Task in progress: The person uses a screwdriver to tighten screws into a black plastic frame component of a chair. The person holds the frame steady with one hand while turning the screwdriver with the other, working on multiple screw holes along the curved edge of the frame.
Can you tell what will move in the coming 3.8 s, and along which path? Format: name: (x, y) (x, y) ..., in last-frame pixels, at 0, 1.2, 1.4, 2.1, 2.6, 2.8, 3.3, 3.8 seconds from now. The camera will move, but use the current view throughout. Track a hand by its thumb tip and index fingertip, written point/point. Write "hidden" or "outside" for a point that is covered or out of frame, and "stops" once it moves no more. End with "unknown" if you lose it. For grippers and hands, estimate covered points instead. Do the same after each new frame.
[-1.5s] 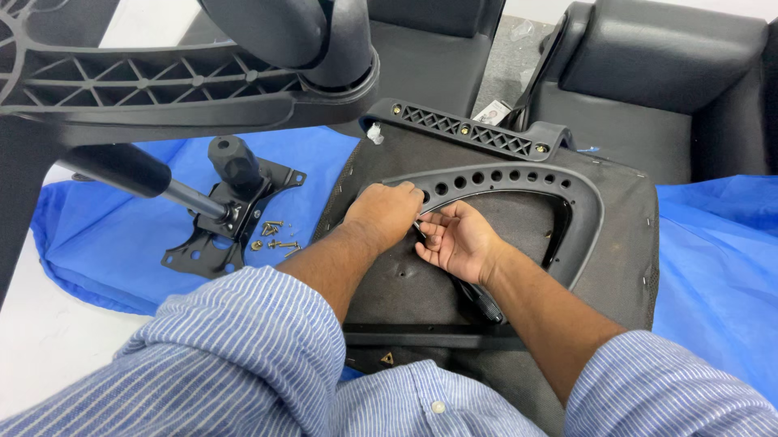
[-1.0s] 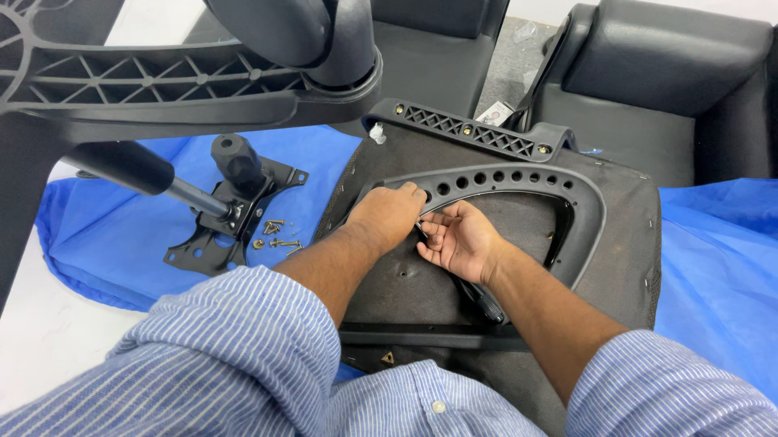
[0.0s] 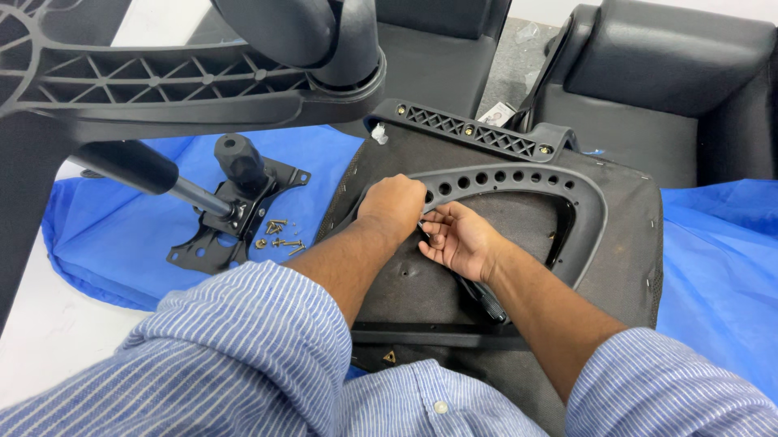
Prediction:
black-handled screwdriver: (474, 291) (448, 264) (452, 260) (480, 220) (477, 218) (470, 213) (464, 211) (458, 210)
left hand: (409, 206)/(410, 207) (412, 209)/(409, 198) (408, 198)/(408, 194) (393, 242)/(401, 212) (397, 254)/(409, 213) stops
right hand: (435, 208)/(426, 216) (439, 258)/(457, 238) (450, 275)/(462, 255) (487, 246)/(489, 209) (485, 236)/(495, 214) (475, 228)/(487, 207) (462, 220)/(477, 199) (455, 222)/(471, 205)

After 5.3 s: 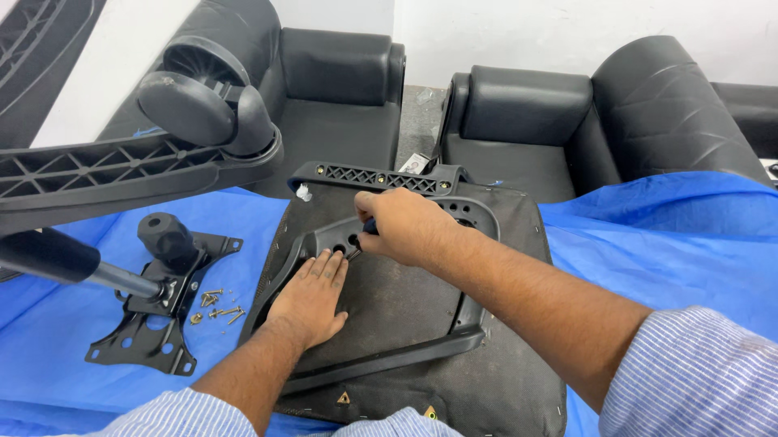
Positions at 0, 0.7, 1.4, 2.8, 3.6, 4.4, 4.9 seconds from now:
black-handled screwdriver: (370, 228) (371, 227) (376, 213) (353, 228) (357, 225) stops
left hand: (346, 315)/(342, 256) (335, 354)/(343, 257) stops
right hand: (363, 242)/(369, 222) (369, 238)/(370, 220) (368, 222)/(374, 206) (339, 230)/(331, 202) (355, 221)/(350, 197) (363, 204)/(351, 193) (350, 210)/(351, 197)

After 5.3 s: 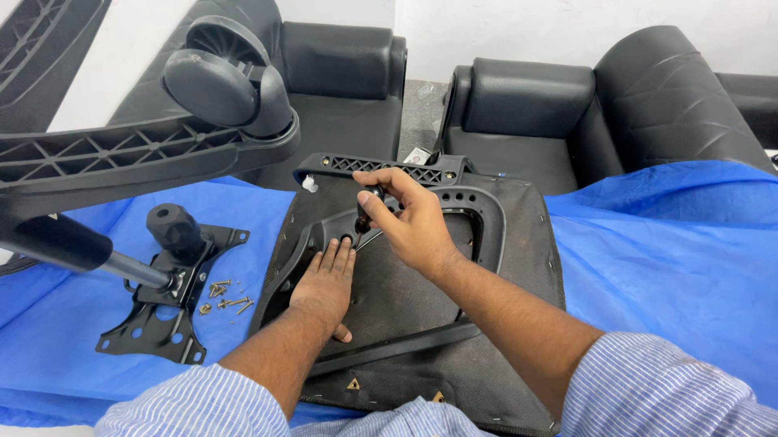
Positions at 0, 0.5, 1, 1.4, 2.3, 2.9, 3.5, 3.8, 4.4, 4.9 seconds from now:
right hand: (361, 197)/(358, 179) (358, 198)/(352, 188) (370, 195)/(367, 200) (366, 201)/(365, 193) (365, 220)/(369, 215) (364, 214)/(370, 207) (371, 209)/(375, 193) (369, 220)/(367, 193) (372, 231)/(373, 215) (374, 209)/(378, 192)

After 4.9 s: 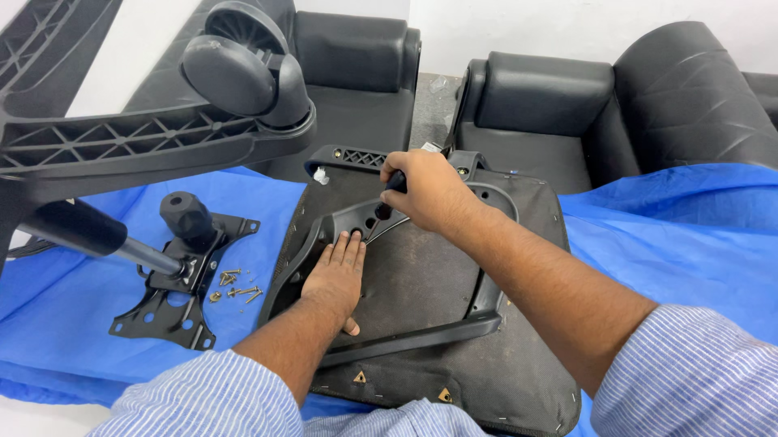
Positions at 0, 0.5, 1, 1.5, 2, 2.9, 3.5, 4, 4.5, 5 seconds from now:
right hand: (387, 200)/(391, 183) (383, 183)/(383, 177) (380, 194)/(370, 169) (384, 204)/(374, 172) (383, 194)/(401, 187) (386, 207)/(385, 183) (378, 203)/(381, 185) (378, 198)/(374, 171) (386, 169)/(379, 178) (409, 158)/(402, 169)

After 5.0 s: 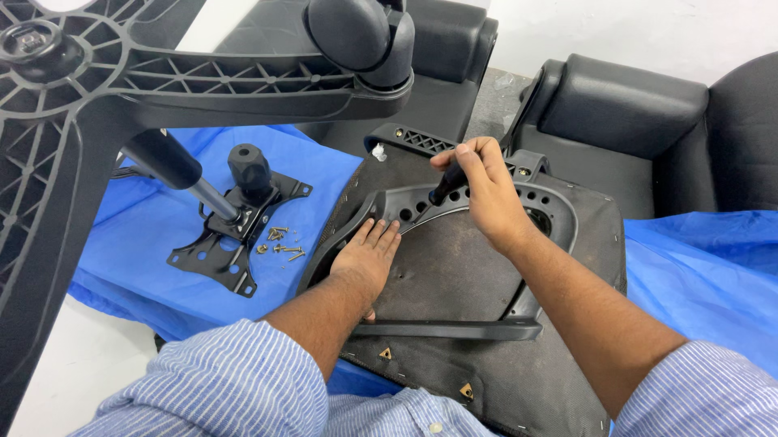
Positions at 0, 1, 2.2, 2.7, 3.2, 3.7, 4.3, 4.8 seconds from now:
black-handled screwdriver: (447, 183) (432, 178) (453, 181) (442, 178) (441, 177) (451, 180) (451, 182) (441, 189)
right hand: (465, 146)/(455, 157) (441, 155)/(430, 149) (473, 139)/(457, 161) (452, 156)/(448, 154) (457, 144)/(441, 137) (470, 149)/(458, 160) (470, 153)/(452, 158) (444, 172)/(451, 175)

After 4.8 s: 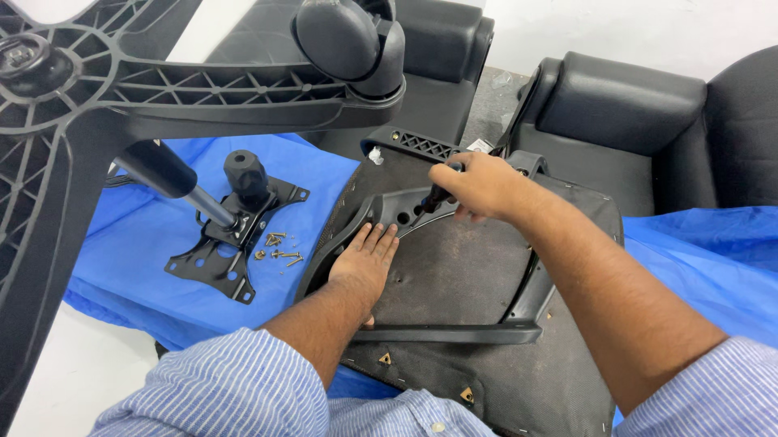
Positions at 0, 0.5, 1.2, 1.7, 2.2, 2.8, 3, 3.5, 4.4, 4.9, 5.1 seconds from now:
right hand: (441, 176)/(449, 178) (436, 227)/(441, 213) (441, 203)/(443, 184) (435, 187)/(440, 159) (434, 158)/(432, 156) (432, 168)/(428, 140) (432, 170)/(429, 169) (431, 175)/(438, 155) (433, 185)/(436, 162) (435, 186)/(428, 153) (428, 168)/(425, 147)

